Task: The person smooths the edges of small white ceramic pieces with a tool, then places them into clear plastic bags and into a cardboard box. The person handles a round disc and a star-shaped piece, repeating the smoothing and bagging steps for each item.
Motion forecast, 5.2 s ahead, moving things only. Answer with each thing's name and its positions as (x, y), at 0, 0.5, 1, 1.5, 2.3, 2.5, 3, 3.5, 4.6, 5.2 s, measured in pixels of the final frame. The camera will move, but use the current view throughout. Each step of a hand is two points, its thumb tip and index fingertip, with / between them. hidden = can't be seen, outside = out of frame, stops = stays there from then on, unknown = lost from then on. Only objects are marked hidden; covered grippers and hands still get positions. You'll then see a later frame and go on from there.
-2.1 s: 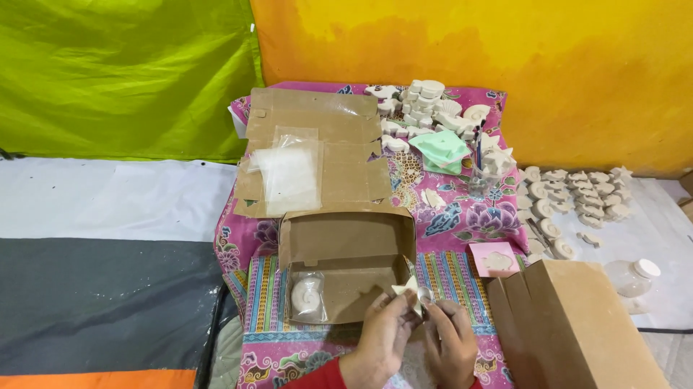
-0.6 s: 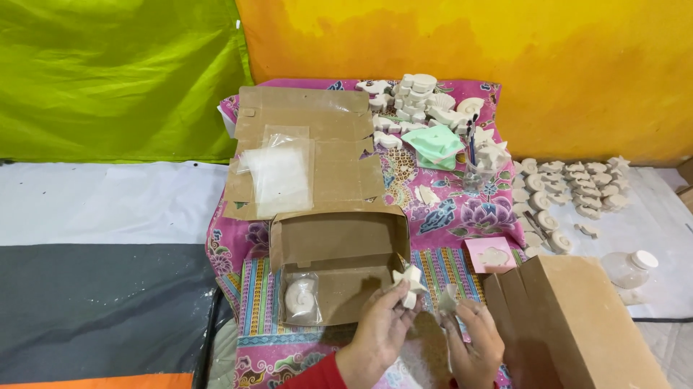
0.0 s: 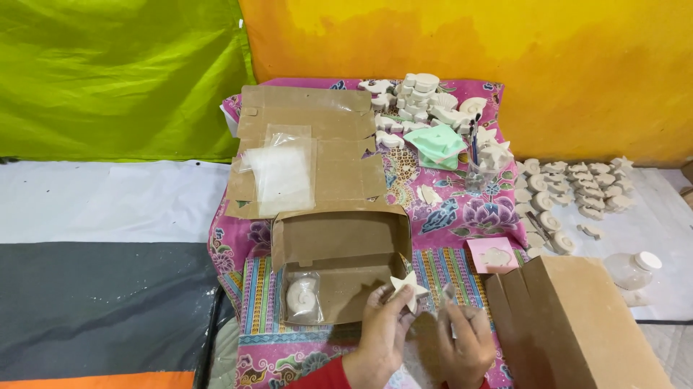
white ceramic star: (409, 290) (409, 293) (411, 288) (413, 291) (421, 297) (422, 303) (409, 299) (405, 297) (402, 299) (397, 296)
flat smoothing tool: (448, 299) (448, 295) (423, 303) (427, 306) (457, 299) (439, 314) (450, 297) (439, 293) (424, 301) (425, 300)
left hand: (409, 289)/(399, 283) (414, 293)/(407, 285) (409, 287)/(407, 285) (413, 292)/(412, 284) (418, 298)/(417, 280) (420, 300)/(421, 280) (406, 292)/(405, 280) (381, 281)/(405, 277) (372, 276)/(410, 280) (375, 275)/(392, 275)
right hand: (443, 307)/(447, 303) (448, 307)/(449, 299) (427, 317)/(427, 306) (429, 317)/(430, 306) (458, 313)/(459, 303) (446, 317)/(436, 303) (460, 316)/(453, 310) (446, 314)/(442, 298) (412, 315)/(412, 295) (429, 327)/(414, 294)

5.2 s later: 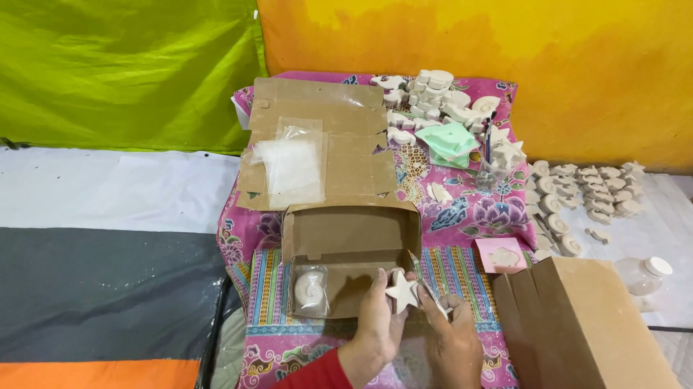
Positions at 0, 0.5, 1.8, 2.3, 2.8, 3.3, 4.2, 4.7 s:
flat smoothing tool: (431, 297) (418, 311) (430, 302) (422, 297) (450, 291) (419, 305) (424, 301) (415, 291)
left hand: (381, 270)/(399, 271) (378, 266)/(400, 267) (377, 272)/(394, 271) (366, 271)/(410, 276) (410, 310)/(404, 272) (412, 307)/(392, 259) (387, 271)/(416, 267) (391, 274)/(413, 272)
right hand: (434, 324)/(420, 291) (405, 308)/(421, 317) (429, 322)/(417, 293) (419, 316)/(412, 293) (456, 308)/(453, 276) (431, 320)/(424, 305) (421, 318)/(423, 300) (415, 315)/(416, 294)

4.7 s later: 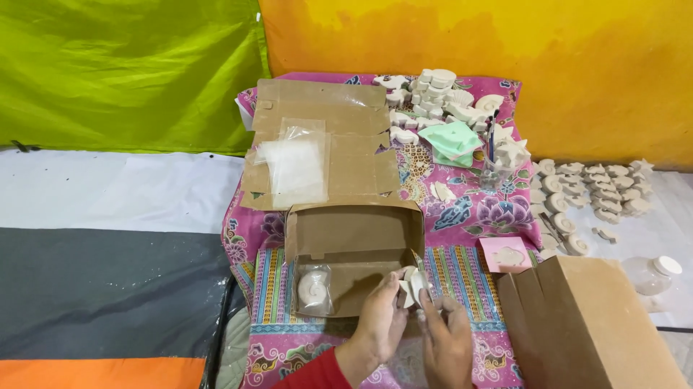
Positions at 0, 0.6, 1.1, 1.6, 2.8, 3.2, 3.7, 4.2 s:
white ceramic star: (410, 287) (451, 313) (470, 299) (464, 302) (467, 302) (461, 300) (468, 300) (468, 276)
flat smoothing tool: (419, 291) (473, 307) (483, 303) (496, 296) (482, 301) (478, 334) hidden hidden
left hand: (395, 273)/(417, 271) (435, 293)/(452, 303) (454, 280)/(471, 282) (447, 282)/(467, 285) (472, 275)/(474, 291) (460, 276)/(470, 293) (467, 283)/(470, 291) (459, 274)/(465, 266)
right hand: (420, 315)/(420, 294) (473, 332)/(478, 314) (486, 328)/(486, 306) (495, 317)/(496, 301) (483, 327)/(484, 314) (473, 342)/(485, 325) (492, 285)/(492, 296) (468, 281)/(472, 270)

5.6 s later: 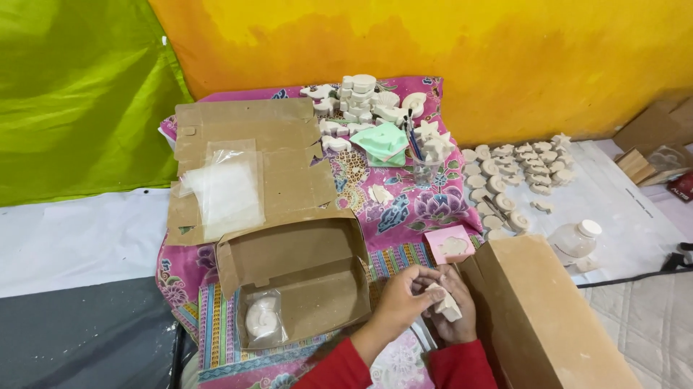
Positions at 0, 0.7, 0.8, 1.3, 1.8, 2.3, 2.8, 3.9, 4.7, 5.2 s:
white ceramic star: (444, 303) (429, 289) (425, 284) (420, 282) (419, 282) (416, 277) (422, 279) (424, 281) (433, 293) (416, 299)
left hand: (444, 295)/(440, 278) (430, 283)/(423, 272) (437, 287)/(423, 267) (408, 272)/(418, 275) (411, 275)/(413, 268) (409, 274)/(412, 266) (412, 279)/(415, 267) (436, 293)/(427, 271) (429, 289)/(431, 269) (392, 257)/(402, 253)
right hand: (442, 276)/(437, 279) (439, 274)/(434, 270) (437, 274)/(435, 271) (439, 278)/(430, 283) (448, 275)/(430, 276) (454, 278)/(439, 278) (431, 283)/(428, 269) (439, 278)/(433, 268) (441, 281)/(431, 275) (429, 293)/(421, 273)

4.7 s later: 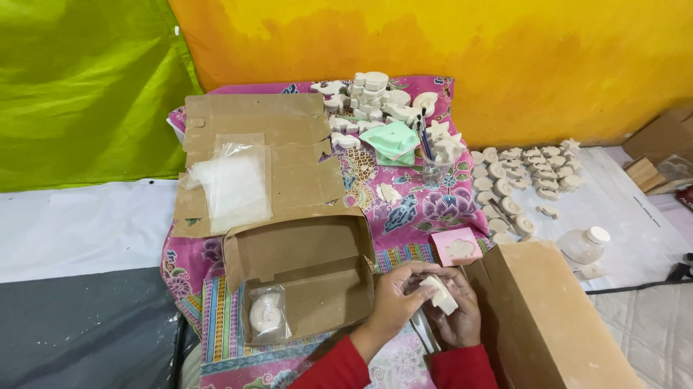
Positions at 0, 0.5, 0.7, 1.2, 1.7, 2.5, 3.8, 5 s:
white ceramic star: (439, 294) (421, 299) (422, 279) (428, 303) (423, 304) (419, 288) (429, 295) (431, 308)
left hand: (435, 290)/(438, 270) (399, 256)/(409, 252) (430, 289)/(420, 262) (415, 313)/(429, 292) (412, 310)/(422, 290) (420, 298)/(409, 263) (425, 307)/(419, 290) (434, 315)/(429, 299)
right hand: (447, 282)/(436, 275) (434, 293)/(427, 274) (433, 285)/(438, 259) (470, 275)/(448, 285) (452, 288)/(444, 286) (435, 305)/(445, 294) (431, 294)/(450, 286) (452, 291)/(449, 285)

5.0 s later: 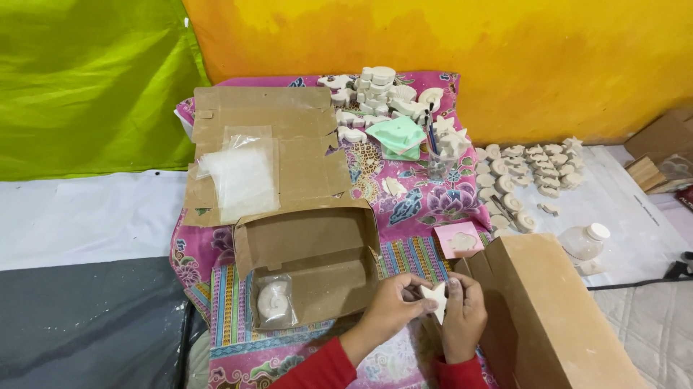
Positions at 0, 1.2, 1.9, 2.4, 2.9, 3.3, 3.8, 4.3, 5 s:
white ceramic star: (434, 299) (346, 227) (353, 222) (368, 203) (367, 154) (381, 170) (397, 177) (402, 208) (411, 256)
clear plastic bag: hidden (249, 173) (247, 159) (282, 152) (347, 191) (361, 194) (379, 208) (390, 212) (429, 228)
left hand: (438, 305)/(434, 290) (223, 136)/(246, 130) (226, 121)/(229, 133) (260, 120)/(263, 125) (338, 166)/(356, 156) (361, 179)/(371, 161) (381, 192)/(399, 189) (402, 191)/(428, 190) (432, 189)/(458, 161)
right hand: (455, 283)/(452, 277) (345, 233)/(340, 207) (352, 223)/(350, 203) (373, 209)/(381, 175) (361, 174)/(392, 140) (379, 191)/(385, 177) (397, 204)/(394, 183) (418, 201)/(436, 181) (407, 278)/(415, 275)

